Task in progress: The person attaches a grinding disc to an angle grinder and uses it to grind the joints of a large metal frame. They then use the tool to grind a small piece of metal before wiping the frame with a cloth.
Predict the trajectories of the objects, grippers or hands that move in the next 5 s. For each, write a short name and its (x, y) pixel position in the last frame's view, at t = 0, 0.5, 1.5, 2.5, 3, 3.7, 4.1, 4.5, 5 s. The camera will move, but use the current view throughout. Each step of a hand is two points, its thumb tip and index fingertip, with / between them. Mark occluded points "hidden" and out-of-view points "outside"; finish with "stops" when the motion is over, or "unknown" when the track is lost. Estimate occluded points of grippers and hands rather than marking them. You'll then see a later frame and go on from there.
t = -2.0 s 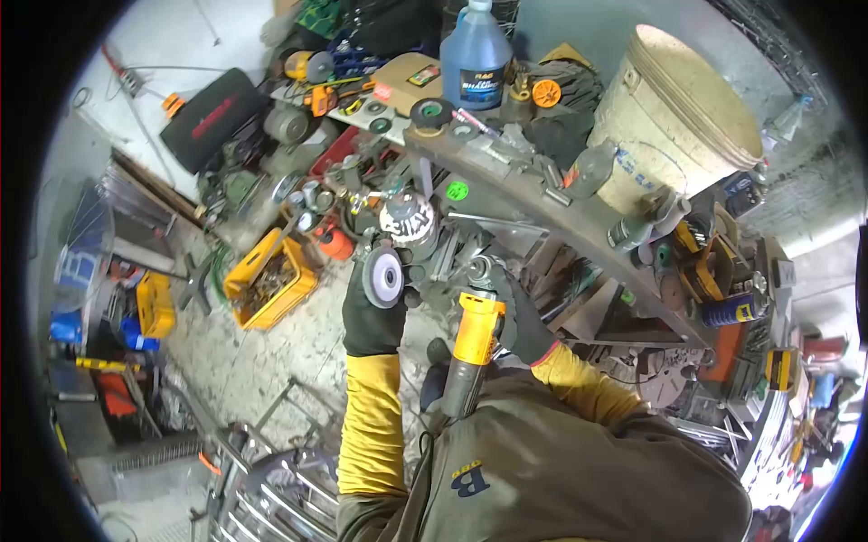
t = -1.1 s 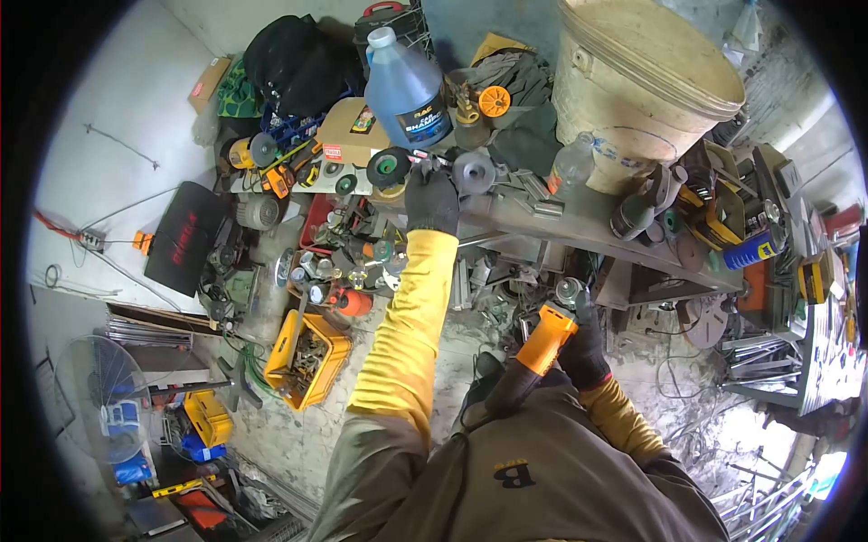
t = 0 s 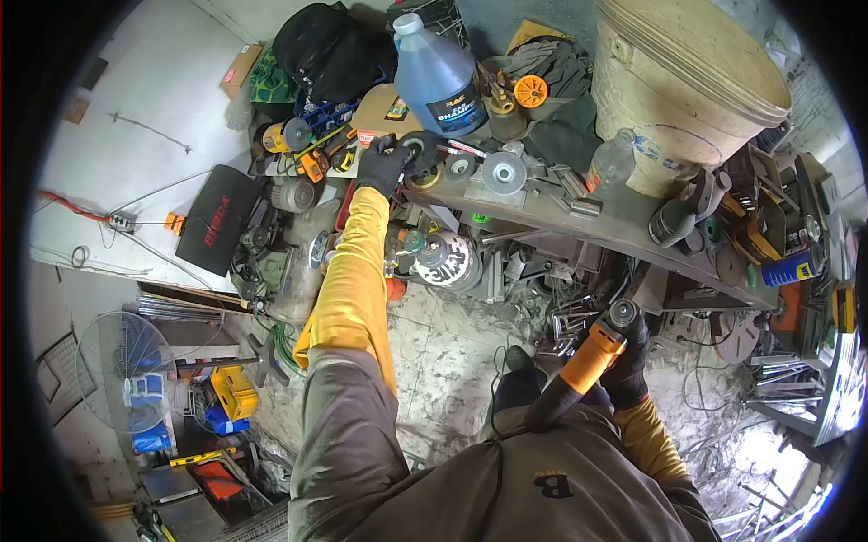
orange angle grinder: (587, 364) (583, 381) (609, 409) (615, 405) (631, 411) (632, 410) (634, 410) (639, 414) (634, 408)
black and green polishing disc: (416, 152) (609, 313) (671, 376) (643, 349) (695, 362) stops
left hand: (407, 147)/(398, 140) (586, 306)/(587, 272) (635, 352)/(633, 322) (637, 372)/(633, 347) (688, 377)/(700, 354) (682, 361)/(687, 340) (682, 366)/(694, 341) (679, 361)/(676, 346) (681, 359)/(684, 330)
right hand: (625, 325)/(613, 313) (594, 345)/(586, 321) (646, 335)/(606, 346) (648, 333)/(614, 348) (659, 347)/(633, 342) (661, 344)/(633, 340) (668, 341)/(636, 335) (672, 349)/(642, 342) (663, 335)/(637, 340)

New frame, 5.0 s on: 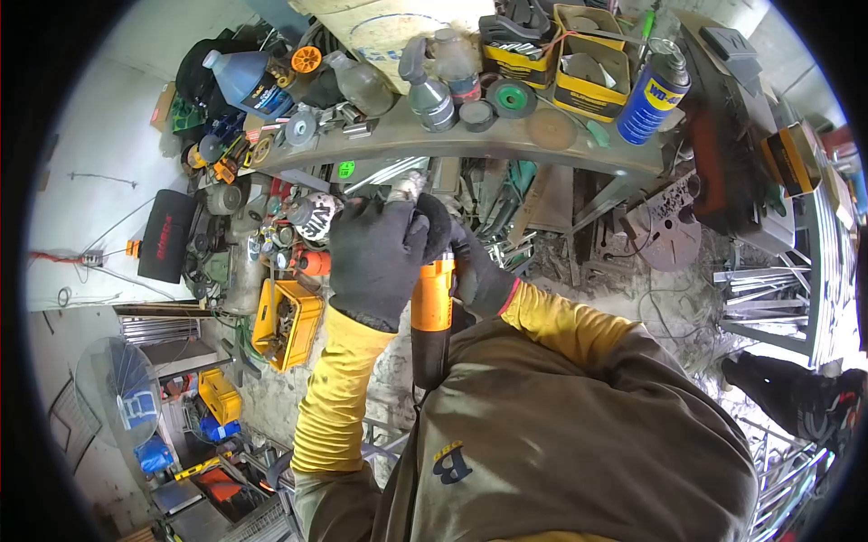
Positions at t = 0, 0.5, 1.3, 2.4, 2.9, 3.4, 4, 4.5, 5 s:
orange angle grinder: (433, 305) (432, 303) (428, 310) (423, 315) (423, 321) (447, 325) (427, 325) (467, 265) (420, 279)
black and green polishing disc: (429, 225) (427, 223) (418, 234) (412, 237) (411, 249) (427, 230) (420, 241) (467, 187) (373, 239)
left hand: (418, 224)/(410, 191) (414, 216)/(402, 182) (408, 234)/(383, 169) (385, 232)/(362, 182) (364, 254)/(356, 216) (406, 232)/(373, 201) (436, 238)/(418, 213) (462, 318)/(455, 294) (450, 323)/(458, 315)
right hand: (441, 215)/(412, 227) (446, 221)/(414, 225) (434, 235)/(409, 237) (431, 238)/(406, 239) (428, 270)/(407, 230) (428, 266)/(421, 233) (426, 241)/(405, 242) (494, 203)/(474, 193) (419, 263)/(415, 262)

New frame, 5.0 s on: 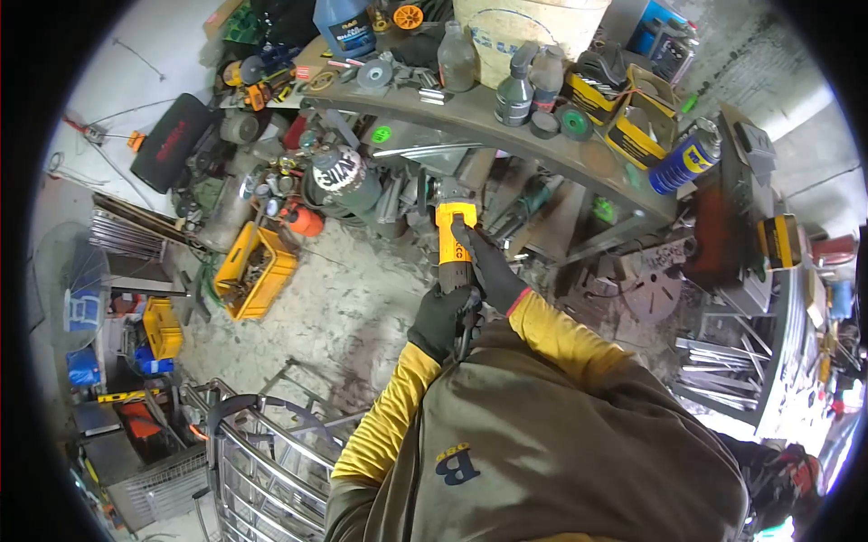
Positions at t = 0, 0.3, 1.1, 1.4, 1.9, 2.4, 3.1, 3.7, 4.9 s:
orange angle grinder: (454, 244) (476, 278) (602, 263) (633, 255) (603, 254) (537, 298) (515, 342) (523, 339) (625, 254)
black and green polishing disc: (423, 192) (465, 200) (592, 233) (628, 222) (589, 212) (487, 261) (446, 321) (460, 322) (620, 212)
green polishing compound block: hidden hidden (787, 269) (779, 269) (699, 292) (496, 330) (473, 350) (455, 340) (779, 283)
left hand: (473, 291)/(477, 289) (501, 317)/(501, 327) (764, 278)/(773, 255) (769, 272)/(773, 246) (771, 279)/(777, 261) (477, 339)/(452, 300) (466, 345)/(449, 339) (451, 336)/(408, 323) (768, 285)/(777, 259)
right hand: (462, 228)/(450, 230) (482, 257)/(467, 274) (641, 271)/(634, 260) (676, 274)/(669, 263) (640, 249)/(629, 239) (536, 302)/(520, 304) (513, 349)/(499, 349) (522, 350)/(507, 349) (650, 259)/(640, 252)

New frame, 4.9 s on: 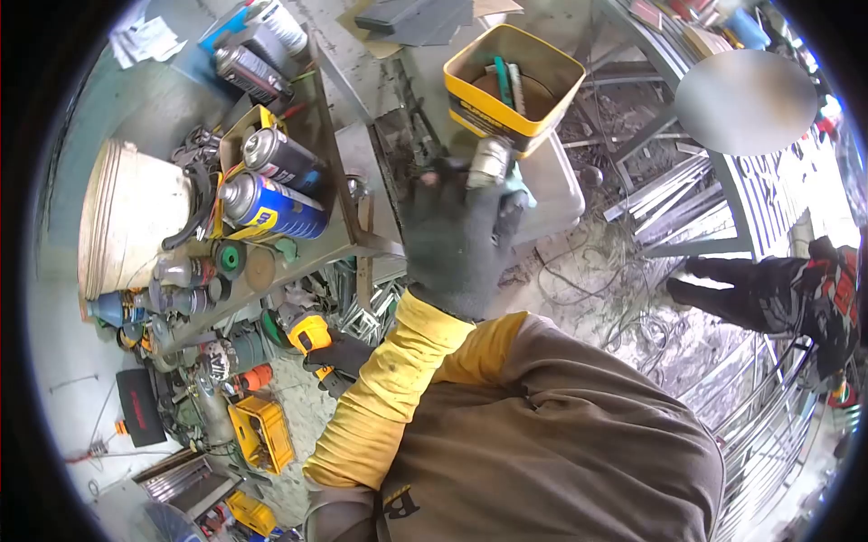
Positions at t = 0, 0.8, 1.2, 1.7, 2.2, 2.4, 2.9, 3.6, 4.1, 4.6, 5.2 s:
orange angle grinder: (317, 344) (331, 445) (443, 524) (512, 518) (534, 510) (556, 500) (587, 469) (545, 519) (637, 472) (676, 453) (673, 465)
black and green polishing disc: (274, 329) (285, 448) outside outside (531, 534) (569, 520) (591, 495) (544, 541) (650, 490) (689, 462) (692, 464)
left hand: (514, 200)/(486, 147) (366, 449)/(357, 458) (474, 506)/(464, 520) (522, 501)/(520, 515) (524, 491)/(545, 499) (543, 477)/(564, 485) (572, 455)/(586, 454) (545, 522)/(533, 512) (632, 475)/(623, 471) (674, 453)/(663, 457) (670, 468)/(661, 469)
right hand: (356, 309)/(350, 304) (332, 453)/(335, 454) (451, 531)/(437, 531) (506, 525)/(508, 526) (516, 533)/(523, 523) (542, 531)/(552, 518) (571, 500)/(574, 483) (543, 525)/(544, 507) (631, 483)/(629, 469) (668, 455)/(664, 466) (664, 473)/(663, 477)

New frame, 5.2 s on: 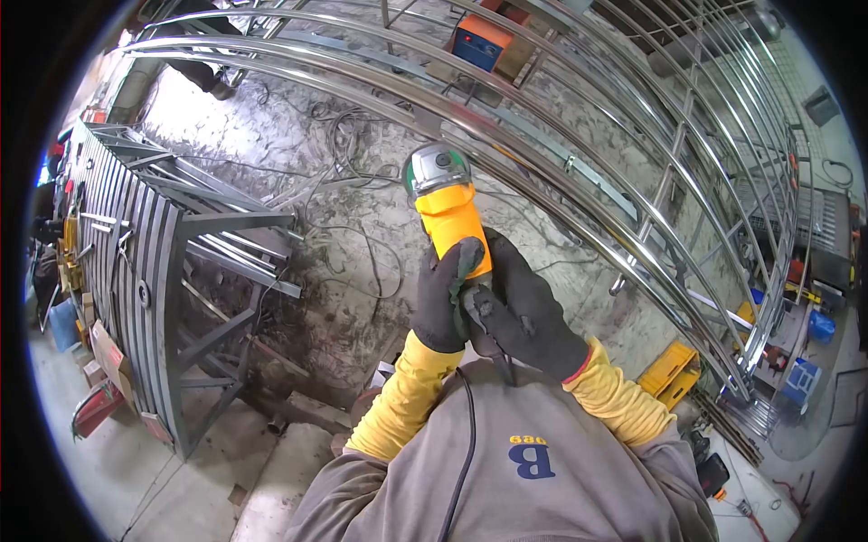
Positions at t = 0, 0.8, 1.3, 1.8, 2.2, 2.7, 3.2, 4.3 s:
orange angle grinder: (457, 234) (487, 236) (491, 230) (488, 217) (486, 213) (493, 218) (488, 226) (457, 225)
black and green polishing disc: (431, 172) (458, 169) (458, 168) (451, 159) (448, 157) (452, 163) (450, 163) (411, 166)
left hand: (465, 245)/(476, 233) (506, 261)/(506, 234) (504, 240)/(513, 227) (503, 225)/(508, 216) (501, 220)/(507, 211) (513, 230)/(516, 217) (506, 237)/(511, 216) (476, 234)/(476, 214)
right hand: (480, 293)/(487, 231) (501, 300)/(510, 236) (512, 291)/(516, 236) (510, 279)/(515, 227) (508, 274)/(517, 220) (514, 281)/(521, 230) (510, 286)/(520, 231) (478, 281)/(485, 220)

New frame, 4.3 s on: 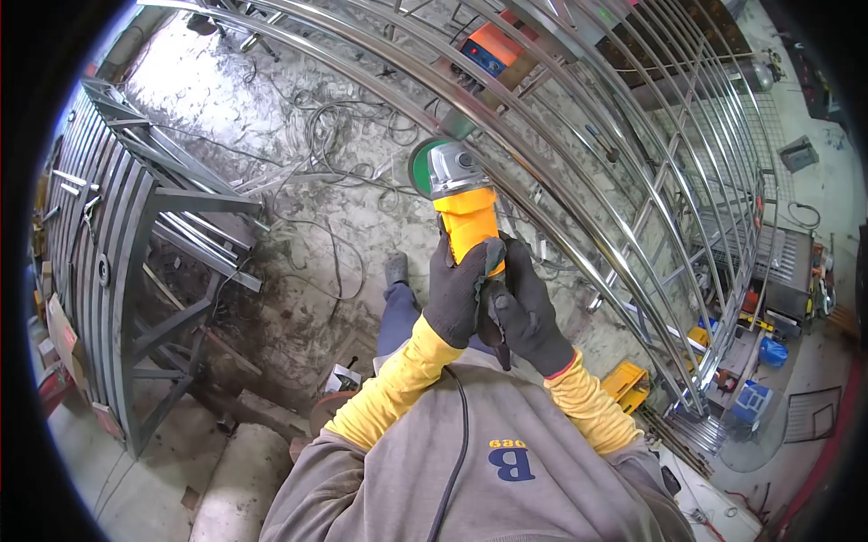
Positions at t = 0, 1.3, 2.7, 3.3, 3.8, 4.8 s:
orange angle grinder: (473, 234) (501, 253) (449, 262) (465, 254) (459, 239) (464, 233)
black and green polishing disc: (435, 169) (478, 186) (434, 188) (440, 183) (432, 166) (437, 167)
left hand: (491, 245)/(488, 226) (512, 263)/(516, 248) (459, 267)/(472, 258) (481, 264)/(484, 246) (473, 248)/(476, 233) (480, 241)/(483, 237)
right hand: (497, 291)/(499, 233) (512, 309)/(523, 259) (487, 259)/(554, 164) (484, 248)/(551, 155) (479, 231)/(540, 137) (481, 220)/(528, 127)

